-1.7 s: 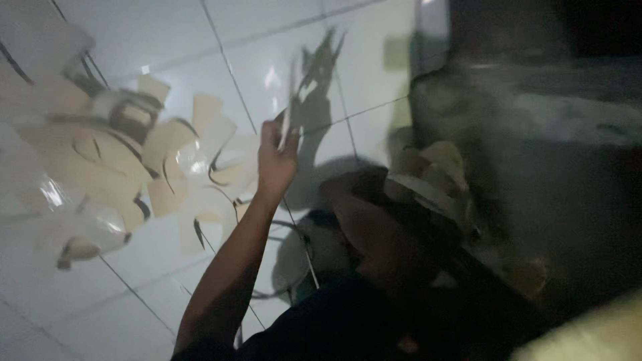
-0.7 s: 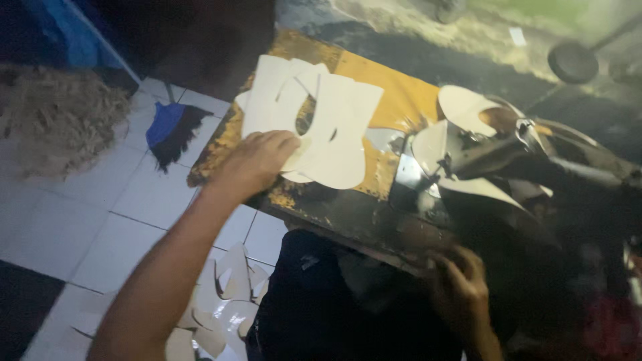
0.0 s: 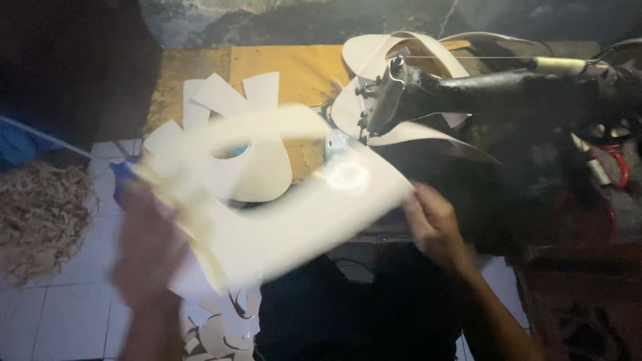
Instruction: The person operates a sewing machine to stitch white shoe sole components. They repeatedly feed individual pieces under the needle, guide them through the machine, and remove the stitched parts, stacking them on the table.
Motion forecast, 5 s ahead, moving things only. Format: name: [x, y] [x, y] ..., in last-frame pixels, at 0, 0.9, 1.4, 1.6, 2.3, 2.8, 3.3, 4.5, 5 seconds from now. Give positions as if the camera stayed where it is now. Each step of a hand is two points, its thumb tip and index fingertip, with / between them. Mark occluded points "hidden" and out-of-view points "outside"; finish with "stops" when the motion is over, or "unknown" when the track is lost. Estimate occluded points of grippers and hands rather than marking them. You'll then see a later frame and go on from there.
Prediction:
white U-shaped shoe piece: [236, 226] [384, 180] [393, 165] [389, 162] [385, 159] [383, 155] [383, 146] [386, 138] [387, 136]
left hand: [207, 233]/[200, 214] [346, 203]/[364, 177] [374, 201]/[374, 167] [372, 200]/[374, 160] [371, 190]/[371, 153] [365, 201]/[367, 175] [366, 193]/[368, 168] [368, 171]/[357, 145] [367, 162]/[353, 141]
right hand: [406, 200]/[395, 187] [482, 171]/[479, 170] [427, 208]/[435, 207] [392, 183]/[391, 156] [391, 178]/[388, 153] [394, 186]/[392, 160] [388, 210]/[383, 192] [390, 211]/[389, 187] [390, 210]/[393, 182]

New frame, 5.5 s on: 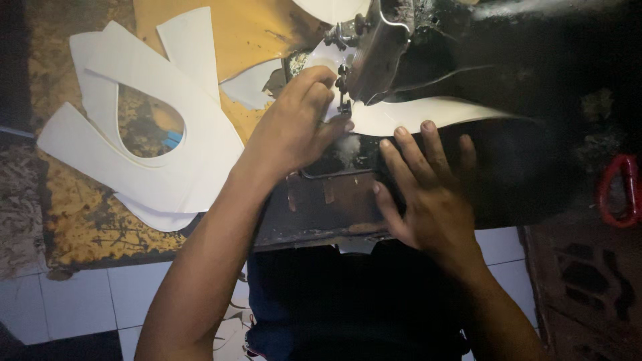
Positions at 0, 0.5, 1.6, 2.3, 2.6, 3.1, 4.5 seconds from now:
white U-shaped shoe piece: [368, 112] [372, 107] outside stops
white U-shaped shoe piece: [191, 165] [191, 165] [196, 155] [330, 239] [340, 199] [364, 168] [372, 141]
left hand: [350, 121]/[324, 98] [345, 118]/[338, 88] [207, 154]/[180, 123] [319, 259]/[336, 248] [343, 191]/[337, 164] [345, 163]/[349, 138] [355, 186]/[356, 150]
right hand: [379, 189]/[386, 149] [374, 177]/[384, 133] [374, 167]/[388, 124] [482, 179]/[474, 154] [513, 173]/[508, 162] [456, 176]/[486, 142] [435, 191]/[441, 175]

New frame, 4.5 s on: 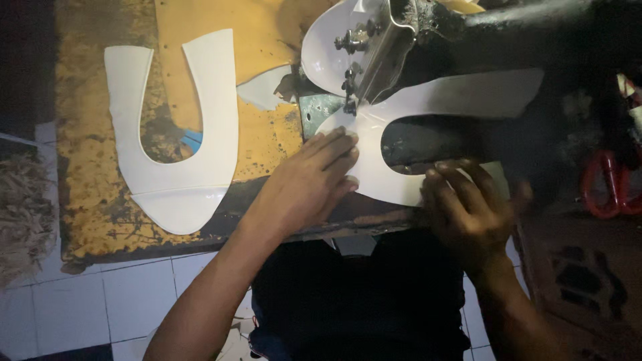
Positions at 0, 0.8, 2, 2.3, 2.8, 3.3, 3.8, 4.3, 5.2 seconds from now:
white U-shaped shoe piece: [369, 143] [365, 131] [362, 121] [361, 116] [360, 108] [359, 106] [344, 84] stops
white U-shaped shoe piece: [176, 183] [176, 183] [176, 183] [176, 183] [176, 183] [176, 183] [177, 190] [257, 212] [377, 177]
left hand: [354, 186]/[354, 153] [351, 167]/[350, 133] [350, 137]/[329, 112] [350, 131]/[328, 103] [348, 121]/[325, 110] [345, 128]/[331, 93] [241, 167]/[189, 143] [281, 273]/[231, 236] [355, 184]/[356, 153]

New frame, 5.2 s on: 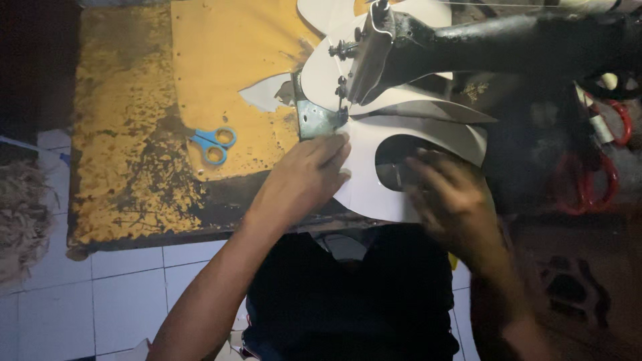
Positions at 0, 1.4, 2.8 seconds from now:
white U-shaped shoe piece: [363, 163] [359, 139] [357, 127]
left hand: [345, 177]/[346, 148] [345, 185]/[343, 154] [344, 157]/[343, 133]
right hand: [415, 192]/[416, 164] [391, 182]/[390, 176] [390, 183]/[388, 174]

